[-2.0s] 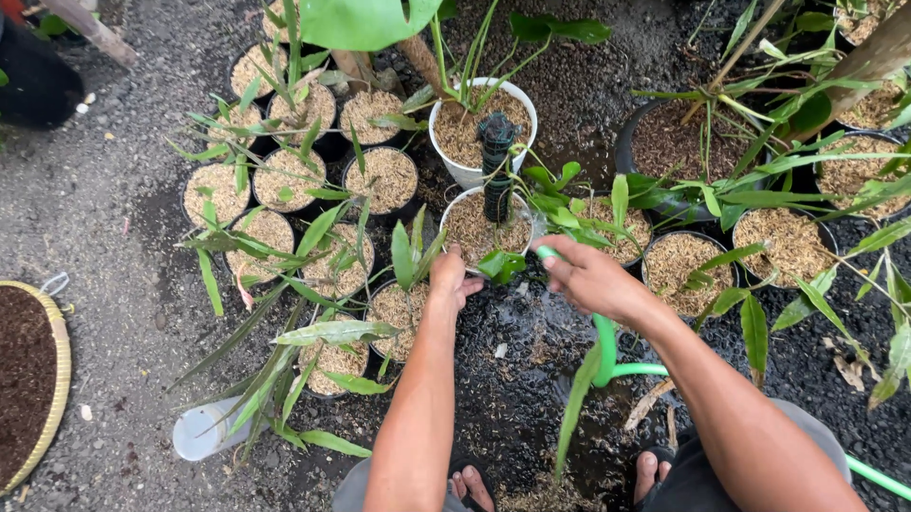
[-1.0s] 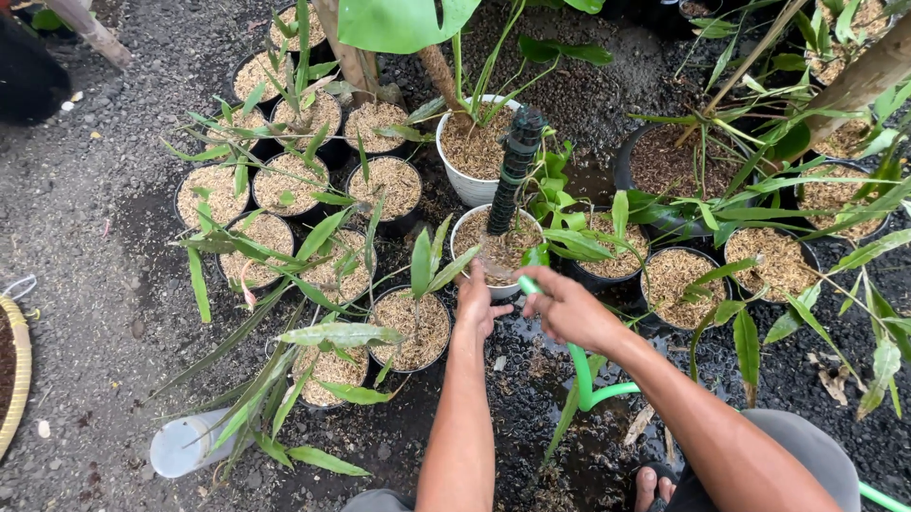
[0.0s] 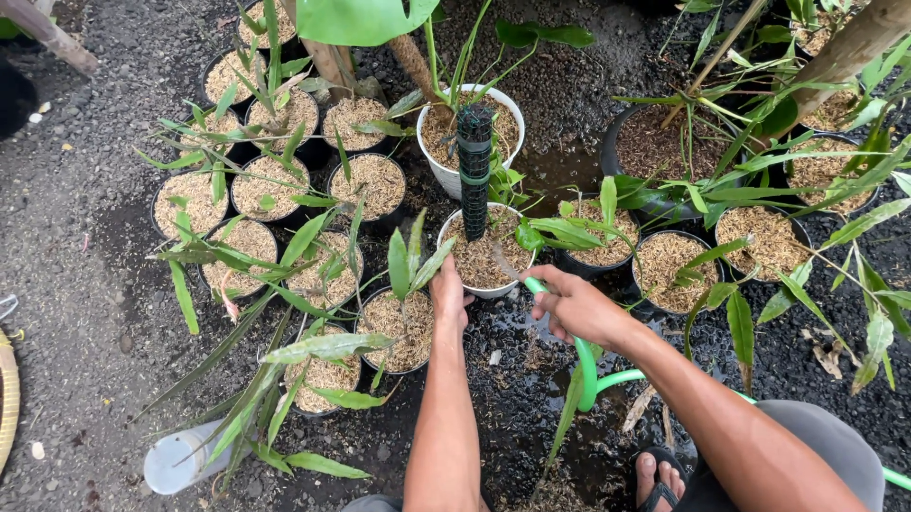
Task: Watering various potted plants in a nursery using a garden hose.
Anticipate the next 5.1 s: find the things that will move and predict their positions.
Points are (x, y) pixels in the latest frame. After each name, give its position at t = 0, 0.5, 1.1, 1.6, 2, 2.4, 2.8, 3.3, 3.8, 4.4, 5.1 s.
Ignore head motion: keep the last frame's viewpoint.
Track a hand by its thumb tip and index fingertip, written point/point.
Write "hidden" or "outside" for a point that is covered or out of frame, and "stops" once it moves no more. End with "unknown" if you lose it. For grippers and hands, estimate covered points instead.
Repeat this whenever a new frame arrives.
green garden hose: (587, 367) (575, 371) (576, 374) (580, 385) (622, 370) (677, 272) (656, 257) (635, 254) (632, 256) (641, 258) (644, 260)
white pot with moss pole plant: (485, 249) (499, 252) (507, 264) (509, 269) (497, 241) (548, 132) (576, 99) (561, 122) (561, 124) (568, 126) (552, 143)
left hand: (448, 254)/(445, 267) (459, 256)/(453, 257) (464, 244)/(465, 259) (467, 260)/(458, 260) (444, 251)/(453, 254) (493, 148)/(491, 157) (536, 113)/(523, 118) (531, 134)/(522, 139) (541, 148)/(524, 156) (544, 147)/(532, 153) (536, 172)/(521, 180)
right hand: (541, 298)/(526, 281) (532, 291)/(518, 272) (539, 295)/(527, 276) (535, 319)/(522, 297) (576, 277)/(559, 249) (654, 152)/(634, 119) (655, 141)/(641, 114) (627, 162)/(615, 142) (627, 161)/(618, 143) (638, 163)/(625, 144) (632, 170)/(616, 151)

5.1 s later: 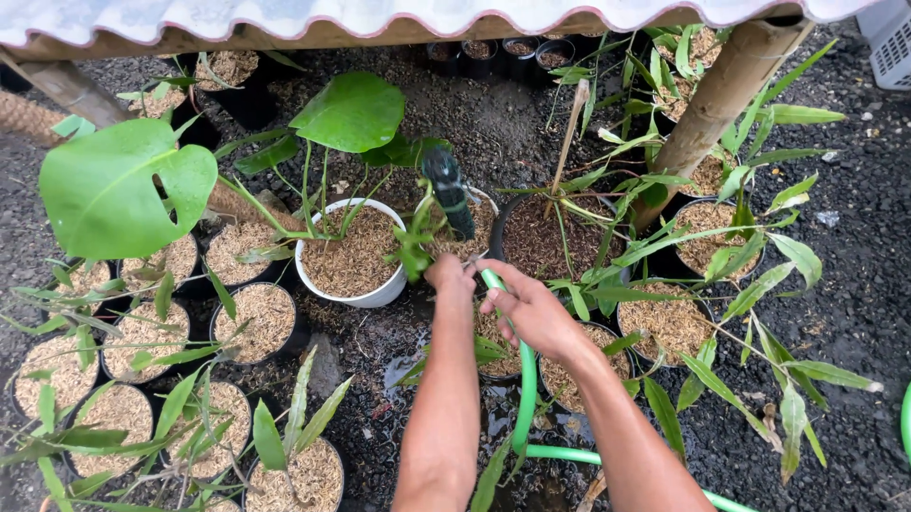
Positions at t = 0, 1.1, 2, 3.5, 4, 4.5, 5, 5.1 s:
green garden hose: (527, 391) (519, 393) (482, 508) outside outside outside stops
black pot with long-leaved plant: (293, 479) (293, 479) (293, 479) (366, 448) (354, 415) (337, 445) stops
left hand: (449, 258)/(439, 265) (468, 254)/(448, 256) (378, 366)/(375, 352) (381, 492)/(340, 482) (355, 459)/(330, 437) (362, 473)/(320, 463) (348, 493)/(311, 472) (374, 490)/(355, 479)
right hand: (497, 295)/(485, 268) (493, 296)/(481, 270) (412, 443)/(398, 418) outside (361, 507)/(357, 465) outside/(366, 488) outside/(355, 501) outside/(356, 499)

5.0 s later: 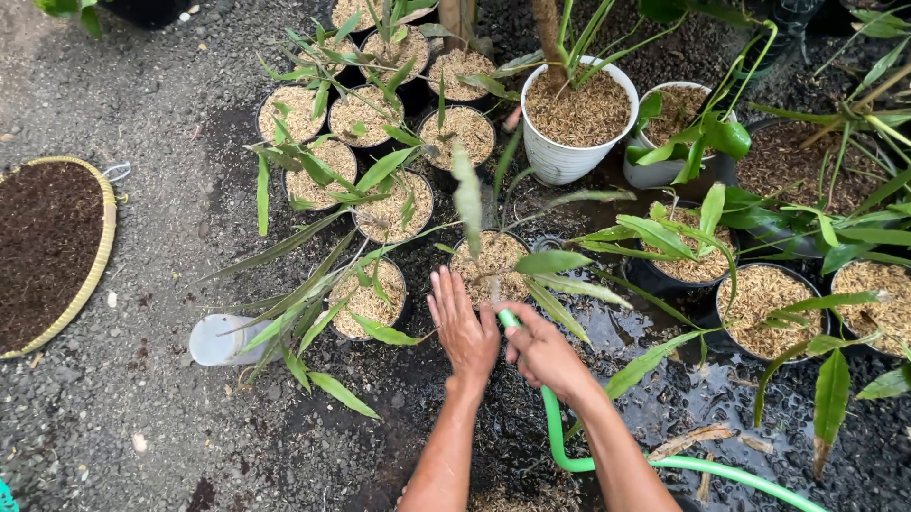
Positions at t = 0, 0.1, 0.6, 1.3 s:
left hand: (482, 305)/(459, 274) (504, 315)/(490, 298) (519, 306)/(514, 270) (513, 305)/(521, 273)

